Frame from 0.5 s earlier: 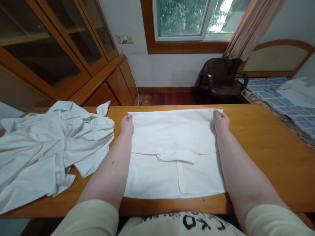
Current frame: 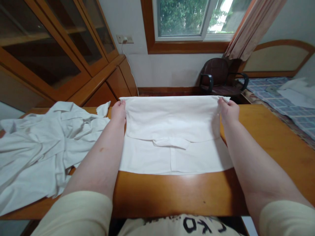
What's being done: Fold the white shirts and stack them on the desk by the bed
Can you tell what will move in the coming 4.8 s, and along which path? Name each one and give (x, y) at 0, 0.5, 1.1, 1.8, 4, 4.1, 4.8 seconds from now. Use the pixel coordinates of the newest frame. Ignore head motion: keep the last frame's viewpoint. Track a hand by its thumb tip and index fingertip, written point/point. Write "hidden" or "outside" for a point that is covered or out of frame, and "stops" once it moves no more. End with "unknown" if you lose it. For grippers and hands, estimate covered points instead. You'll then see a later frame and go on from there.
white shirt: (173, 136) (175, 159) (169, 154) (176, 130) (172, 130) stops
right hand: (220, 99)/(219, 101) (230, 140)/(230, 138) (192, 156)/(181, 146) (184, 128)/(181, 123) (203, 129)/(209, 121) stops

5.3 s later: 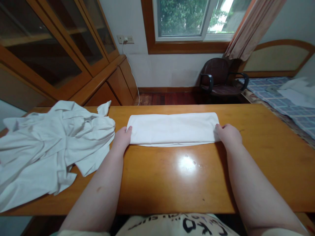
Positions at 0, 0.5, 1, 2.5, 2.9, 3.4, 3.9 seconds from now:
left hand: (131, 127)/(130, 132) (128, 130)/(130, 133) (132, 129)/(127, 125) unknown
right hand: (217, 125)/(221, 130) (219, 125)/(221, 130) (217, 126)/(223, 126) (215, 113)/(216, 119) (215, 115)/(216, 120) (184, 117)/(189, 107) (172, 126)/(174, 117)

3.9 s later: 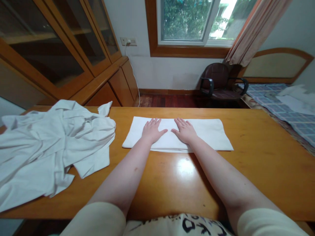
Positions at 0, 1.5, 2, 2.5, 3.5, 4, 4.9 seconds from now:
right hand: (172, 129)/(175, 120) (182, 132)/(188, 121) unknown

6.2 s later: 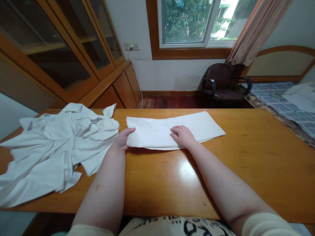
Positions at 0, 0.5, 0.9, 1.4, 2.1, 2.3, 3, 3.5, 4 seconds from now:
white shirt: (173, 131) (171, 130) (178, 123) (172, 128) (168, 127) (169, 127) (174, 129) (175, 131) (175, 135)
right hand: (171, 134)/(170, 131) (170, 135)/(163, 131) (173, 140)/(163, 128) (176, 138)/(169, 132) (181, 123)/(180, 124) (184, 124)/(184, 127) (190, 132)/(189, 136) (190, 135)/(191, 138) (187, 132)/(188, 137)

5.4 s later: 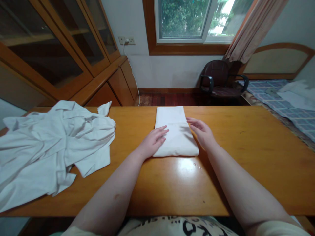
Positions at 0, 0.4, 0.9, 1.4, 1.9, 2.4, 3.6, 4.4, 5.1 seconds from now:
left hand: (164, 138)/(168, 130) (168, 148)/(167, 131) (168, 144)/(164, 128) (171, 146)/(166, 129) (168, 141)/(166, 130) (175, 156)/(169, 134) (170, 138)/(164, 126) (155, 146)/(161, 132) (159, 136)/(163, 133)
right hand: (190, 126)/(187, 123) (178, 144)/(175, 131) (175, 147)/(178, 127) (169, 147)/(175, 129) (178, 136)/(177, 127) (174, 142)/(175, 129) (190, 164)/(181, 133) (187, 133)/(184, 128) (190, 134)/(184, 130)

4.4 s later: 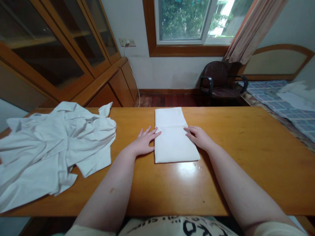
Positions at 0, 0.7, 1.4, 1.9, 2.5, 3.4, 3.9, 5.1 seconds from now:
white shirt: (173, 135) (172, 135) (171, 126) (169, 124) (169, 131) (169, 132) (169, 132) (172, 132)
left hand: (155, 147)/(161, 132) (159, 137)/(163, 133) (158, 131)/(157, 129) (157, 130)/(156, 129) (157, 129)/(155, 132) (168, 137)/(165, 124) (162, 124)/(163, 121) (161, 127)/(160, 119)
right hand: (187, 133)/(184, 129) (190, 135)/(184, 130) (182, 135)/(182, 134) (181, 134)/(182, 133) (182, 132)/(184, 137) (178, 136)/(178, 124) (176, 128)/(176, 124) (165, 131)/(169, 120)

